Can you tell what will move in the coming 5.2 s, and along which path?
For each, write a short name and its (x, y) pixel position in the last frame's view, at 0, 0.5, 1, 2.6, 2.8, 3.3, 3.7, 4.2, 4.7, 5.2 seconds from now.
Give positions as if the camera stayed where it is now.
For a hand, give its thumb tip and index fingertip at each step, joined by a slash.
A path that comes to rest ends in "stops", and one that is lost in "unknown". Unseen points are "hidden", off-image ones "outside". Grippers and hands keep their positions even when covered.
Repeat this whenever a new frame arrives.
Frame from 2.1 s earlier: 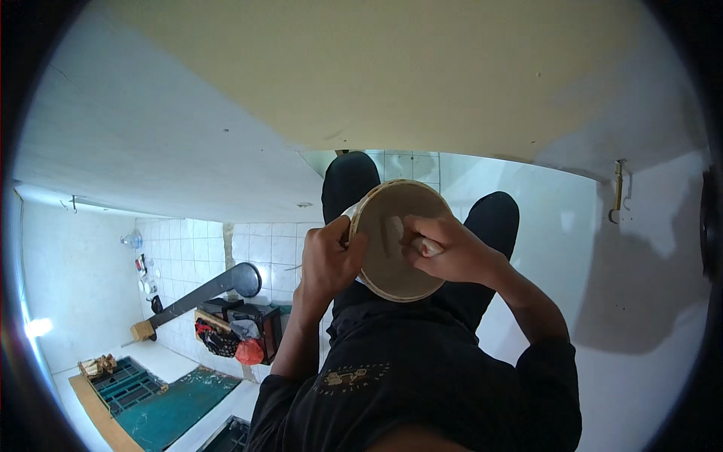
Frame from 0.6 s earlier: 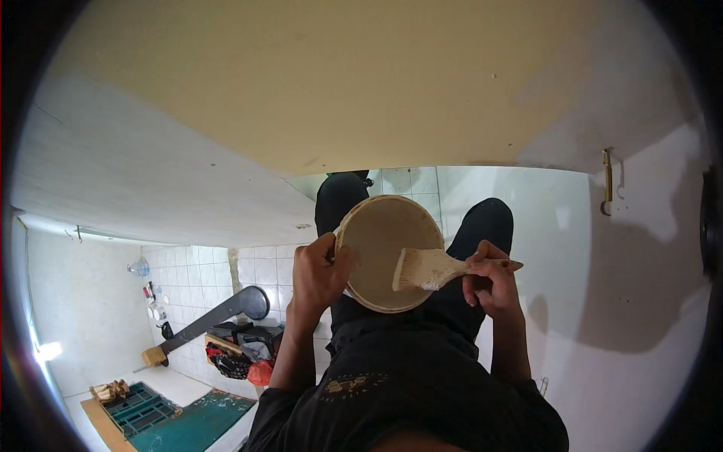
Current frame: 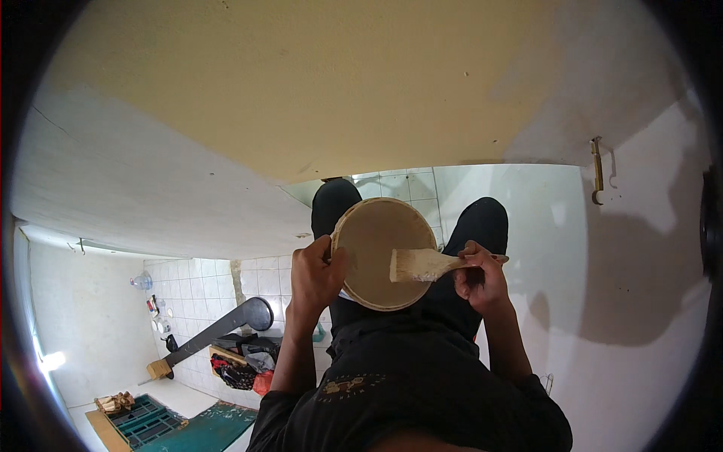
wide paintbrush: (438, 264) (438, 261) (439, 266) (550, 166) hidden hidden hidden hidden (561, 111) (592, 100)
left hand: (341, 249)/(331, 262) (340, 246)/(330, 259) (340, 245)/(328, 258) (338, 239)/(331, 249) (339, 239)/(331, 247) (333, 243)/(325, 252) stops
right hand: (471, 254)/(467, 257) (470, 255)/(465, 258) (472, 260)/(467, 262) (602, 205)/(585, 209) unknown

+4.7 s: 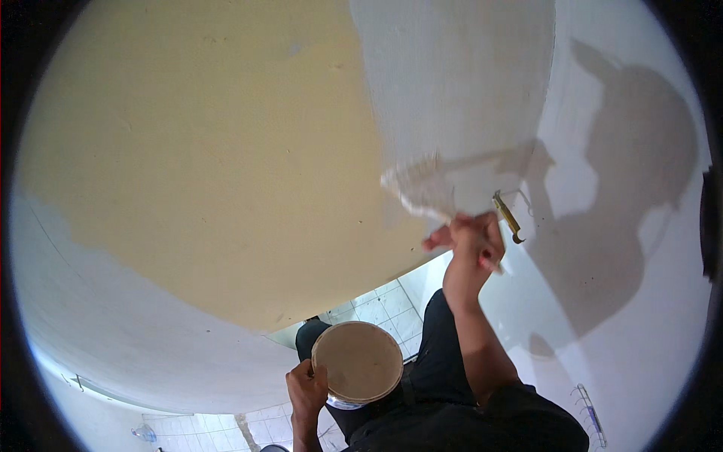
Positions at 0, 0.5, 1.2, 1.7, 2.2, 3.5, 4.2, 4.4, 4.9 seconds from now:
wide paintbrush: (438, 208) (449, 191) (439, 250) (437, 243) (443, 199) (456, 228) (463, 214) (477, 184) (446, 287)
right hand: (463, 217)/(462, 220) (467, 186)/(465, 196) (451, 263)/(454, 265) (451, 238)/(450, 246) (465, 218)/(469, 216) (471, 246)/(474, 243) (480, 216)/(479, 213) (499, 210)/(500, 201) (453, 293)/(456, 296)

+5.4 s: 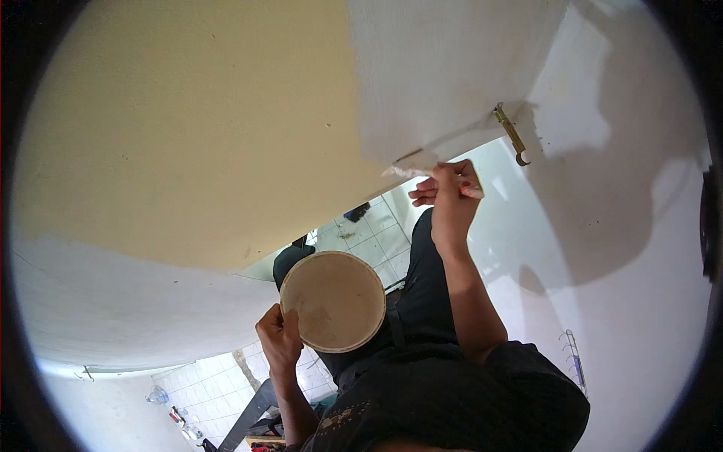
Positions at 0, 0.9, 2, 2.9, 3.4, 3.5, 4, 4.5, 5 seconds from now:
wide paintbrush: (429, 173) (429, 213) (424, 200) (426, 189) (437, 188) (428, 195) (436, 207) (470, 123) (465, 122)
right hand: (439, 165)/(438, 172) (439, 223)/(440, 222) (434, 212)/(437, 210) (434, 180)/(433, 187) (453, 203)/(455, 201) (440, 210)/(441, 208) (443, 209)/(444, 210) (486, 118)/(484, 124) (477, 139)/(480, 151)

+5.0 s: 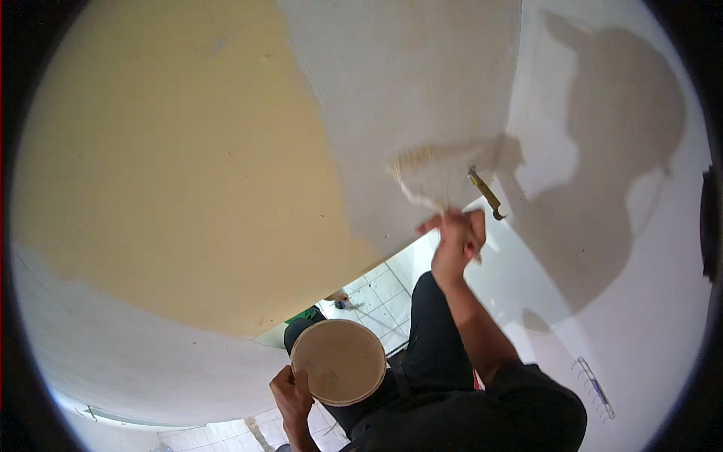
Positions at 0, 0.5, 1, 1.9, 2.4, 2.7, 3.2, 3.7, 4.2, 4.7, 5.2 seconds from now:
wide paintbrush: (437, 199) (446, 256) (452, 16) outside outside outside outside outside outside outside outside
right hand: (449, 212)/(453, 222) (460, 255)/(461, 260) (499, 35)/(503, 43) outside outside outside outside outside outside outside outside

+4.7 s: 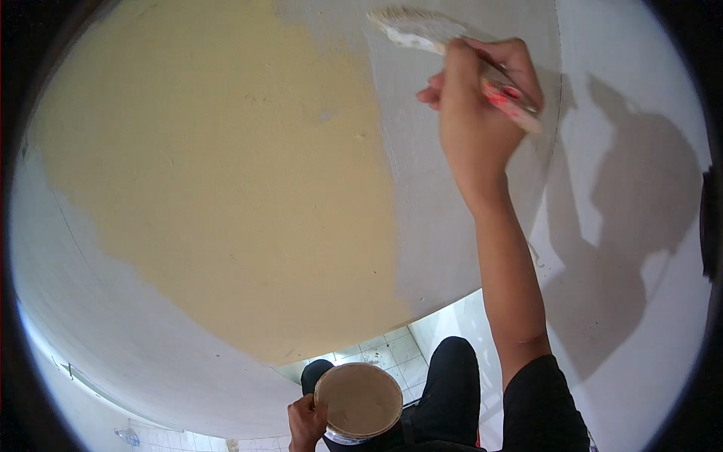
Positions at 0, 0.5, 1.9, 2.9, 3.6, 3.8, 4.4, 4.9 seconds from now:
wide paintbrush: (447, 47) (469, 36) (482, 166) (448, 362) (361, 407) (360, 408) (378, 381) (415, 390)
right hand: (455, 48)/(466, 56) (473, 27)/(485, 46) (487, 149)/(491, 168) (475, 355)/(467, 358) (359, 417)/(355, 409) (356, 416)/(353, 410) (388, 383)/(387, 380) (440, 387)/(426, 388)

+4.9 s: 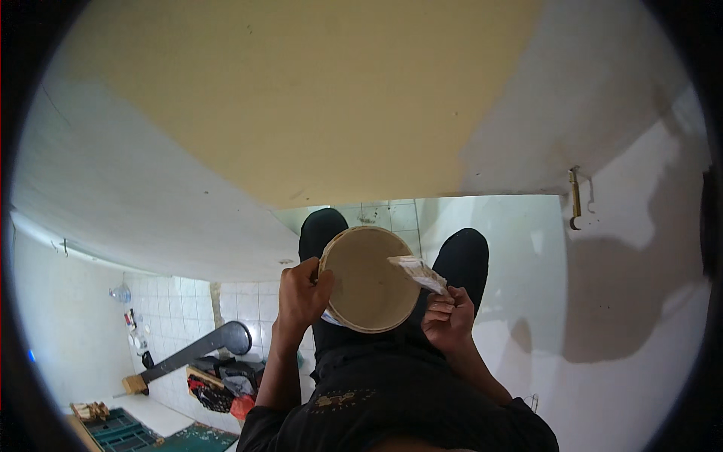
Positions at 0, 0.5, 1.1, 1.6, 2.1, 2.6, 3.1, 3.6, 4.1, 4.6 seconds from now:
wide paintbrush: (428, 280) (425, 260) hidden hidden (599, 17) hidden hidden (486, 176) hidden (546, 77)
right hand: (454, 286)/(441, 283) (461, 269)/(460, 274) unknown

